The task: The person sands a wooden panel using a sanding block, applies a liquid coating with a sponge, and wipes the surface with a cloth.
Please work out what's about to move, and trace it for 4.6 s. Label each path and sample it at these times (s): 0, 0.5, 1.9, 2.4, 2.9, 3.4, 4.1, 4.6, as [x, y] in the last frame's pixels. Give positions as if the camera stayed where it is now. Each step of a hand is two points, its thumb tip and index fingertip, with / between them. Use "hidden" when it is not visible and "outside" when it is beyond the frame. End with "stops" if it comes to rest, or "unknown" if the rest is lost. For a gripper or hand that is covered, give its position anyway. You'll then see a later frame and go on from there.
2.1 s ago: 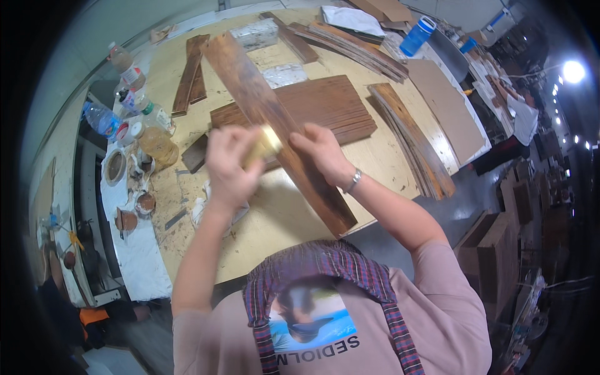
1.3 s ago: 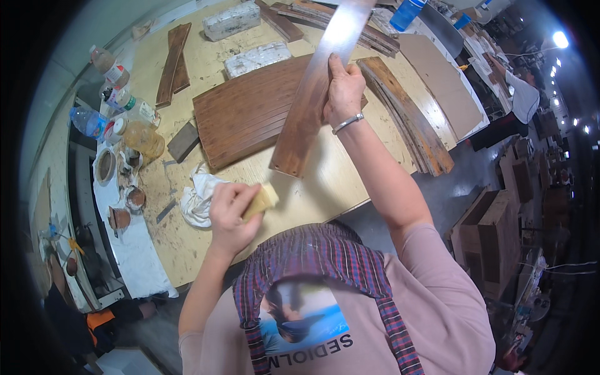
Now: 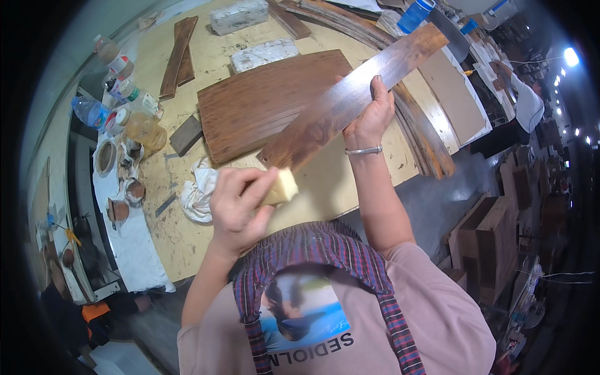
stained wooden plank with dark knots: [352, 96] [354, 99] [293, 183] [304, 178] [305, 181] [304, 182] [335, 177] [368, 161]
yellow sanding sponge: [279, 188] [224, 173] [186, 160] [213, 156] [206, 163] [191, 163] [240, 129] [253, 161]
left hand: [255, 195]/[259, 167] [234, 181]/[223, 155] [189, 173]/[187, 152] [201, 170]/[202, 147] [195, 175]/[196, 152] [198, 172]/[192, 148] [243, 142]/[242, 113] [254, 170]/[252, 149]
right hand: [377, 78]/[372, 74] [379, 80]/[374, 77] [329, 197]/[340, 196] [338, 196]/[348, 197] [337, 197]/[344, 196] [343, 190]/[348, 196] [340, 205]/[348, 224] [388, 155]/[357, 194]

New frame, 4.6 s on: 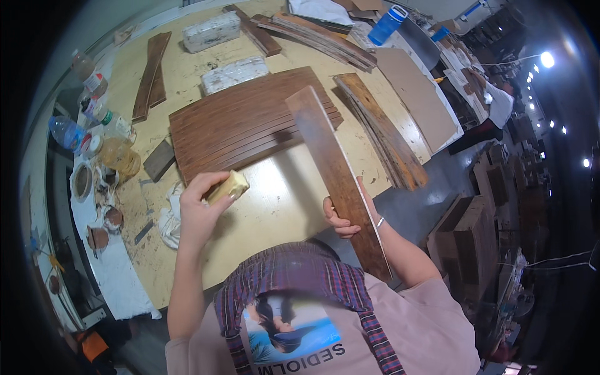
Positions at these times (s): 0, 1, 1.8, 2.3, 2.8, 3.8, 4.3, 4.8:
stained wooden plank with dark knots: [341, 183] [306, 199] [287, 232] [291, 240] [296, 224] [244, 209] [265, 212] [281, 201]
yellow sanding sponge: [228, 188] [159, 201] [169, 208] [199, 255] [172, 228] hidden hidden [138, 253]
left hand: [230, 198]/[227, 176] [164, 208]/[155, 194] [176, 222]/[159, 202] [198, 266]/[200, 246] [175, 242]/[170, 224] [173, 216]/[192, 201] [161, 212]/[183, 196] [166, 207]/[184, 194]
right hand: [361, 175]/[331, 216] [350, 207]/[316, 238] [318, 239]/[318, 242] [322, 247]/[320, 246] [325, 236]/[327, 235] [273, 218]/[283, 200] [330, 205]/[332, 203] [355, 195]/[347, 178]

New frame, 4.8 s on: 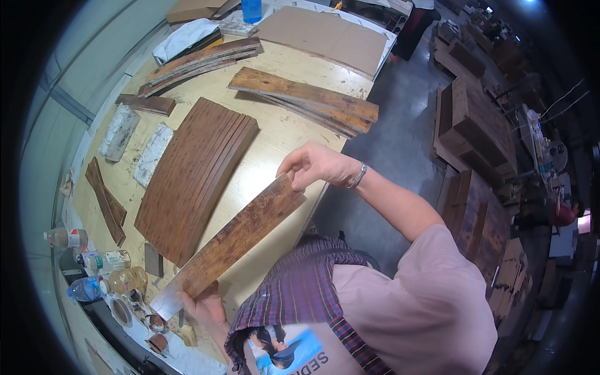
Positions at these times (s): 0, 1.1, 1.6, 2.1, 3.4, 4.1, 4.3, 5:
stained wooden plank with dark knots: [230, 244] [257, 205] [298, 83] [299, 88] stops
wooden plank with bold grain: [223, 192] [223, 192] [223, 192] [223, 192] [246, 216] [257, 241] [245, 236] [184, 159]
white cloth rag: [196, 290] [196, 290] [196, 290] [196, 290] [198, 285] [156, 290] [163, 252] [218, 272]
left hand: [176, 293]/[183, 273] [236, 244]/[239, 240] [255, 253]/[255, 252] [255, 253]/[255, 250] [208, 299]/[189, 294] [170, 299]/[159, 291] [180, 263]/[173, 249] [224, 271]/[220, 257]
right hand: [294, 187]/[279, 177] [290, 216]/[276, 204] [312, 104]/[314, 79] [317, 112]/[327, 100] [258, 184]/[270, 178] [295, 230]/[306, 217] [271, 229]/[283, 222] [184, 161]/[192, 160]

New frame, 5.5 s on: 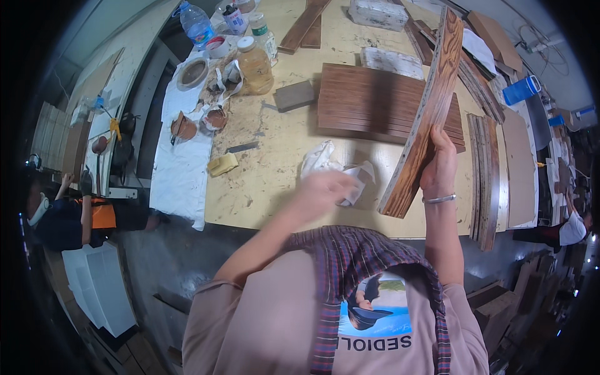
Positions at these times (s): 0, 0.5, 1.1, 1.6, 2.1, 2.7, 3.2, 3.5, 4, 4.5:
wooden plank with bold grain: [431, 117] [401, 117] [414, 121] [418, 115] [362, 132] [368, 161] [397, 159] [395, 190] [404, 137] [468, 130]
yellow sanding sponge: [223, 165] [263, 152] [362, 220] [360, 208] [315, 75] [278, 68] [425, 201] [353, 71] [434, 186] [433, 204]
white cloth rag: [333, 171] [349, 176] stops
left hand: [345, 192]/[351, 179] [265, 165]/[259, 140] [353, 223]/[370, 206] [354, 218]/[368, 198] [320, 86]/[312, 66] [284, 75]/[276, 58] [412, 203]/[425, 184] [356, 79]/[350, 60] [414, 188]/[437, 172] [414, 211]/[438, 189]
right hand: [436, 124]/[427, 118] [406, 118]/[398, 115] [424, 115]/[416, 111] [425, 116]/[417, 114] [391, 154]/[380, 162] [412, 201]/[408, 212] [403, 196]/[397, 210] [401, 222]/[400, 238] [409, 167]/[402, 180] [468, 118]/[461, 127]

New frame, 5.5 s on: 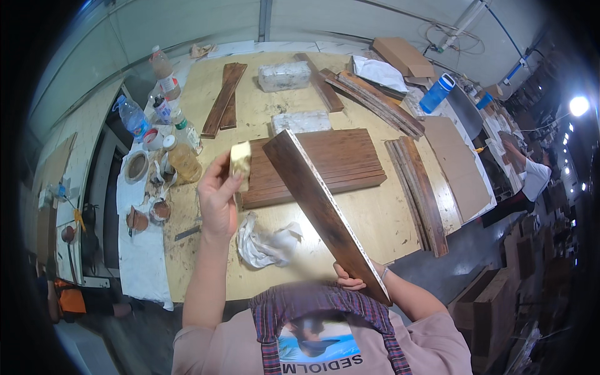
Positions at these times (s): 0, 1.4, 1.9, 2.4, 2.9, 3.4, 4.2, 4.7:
wooden plank with bold grain: [326, 211] [309, 238] [319, 232] [360, 176] [364, 177] [405, 188] [434, 194] [434, 194]
dark brown wooden plank: hidden hidden hidden [308, 195] [308, 195] [308, 195] [308, 195] [312, 215]
yellow sanding sponge: [240, 164] [237, 199] [231, 214] [284, 220] [269, 231] [263, 237] [250, 245] [234, 240]
left hand: [242, 174]/[237, 151] [236, 213]/[237, 186] [224, 229]/[228, 202] [277, 234]/[283, 208] [264, 242]/[267, 221] [264, 247]/[261, 230] [253, 248]/[248, 238] [235, 240]/[232, 229]
right hand: [346, 251]/[348, 277] [364, 254]/[375, 257] [365, 250]/[377, 254] [358, 182]/[358, 178] [370, 166]/[368, 165] [395, 194]/[404, 192] [368, 188]/[379, 169] [379, 216]/[385, 213]

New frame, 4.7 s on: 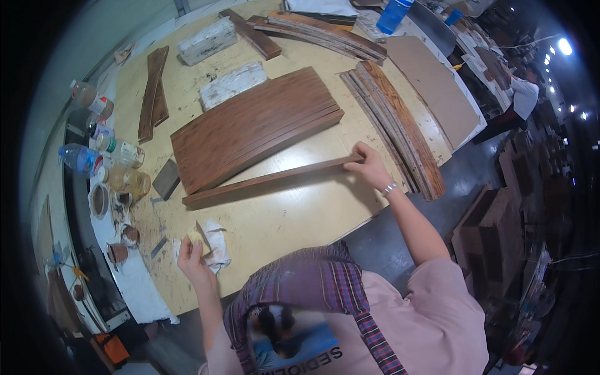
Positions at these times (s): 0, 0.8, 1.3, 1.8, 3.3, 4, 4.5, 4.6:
dark brown wooden plank: [274, 181] [249, 214] [268, 220] [270, 224] [301, 125] [276, 186] [280, 204] [285, 204]
yellow sanding sponge: [198, 241] [334, 209] [218, 202] [193, 233] [276, 234] [153, 149] [186, 166] [179, 174]
left hand: [198, 242]/[193, 230] [336, 219]/[329, 193] [226, 206]/[213, 196] [189, 230]/[191, 223] [279, 246]/[270, 222] [160, 149]/[148, 145] [192, 173]/[182, 162] [182, 179]/[173, 170]
right hand: [347, 165]/[355, 159] [336, 228]/[331, 205] [339, 234]/[335, 213] [357, 239]/[357, 219] [302, 109]/[297, 115] [315, 212]/[317, 215] [330, 228]/[341, 229] [330, 228]/[340, 231]

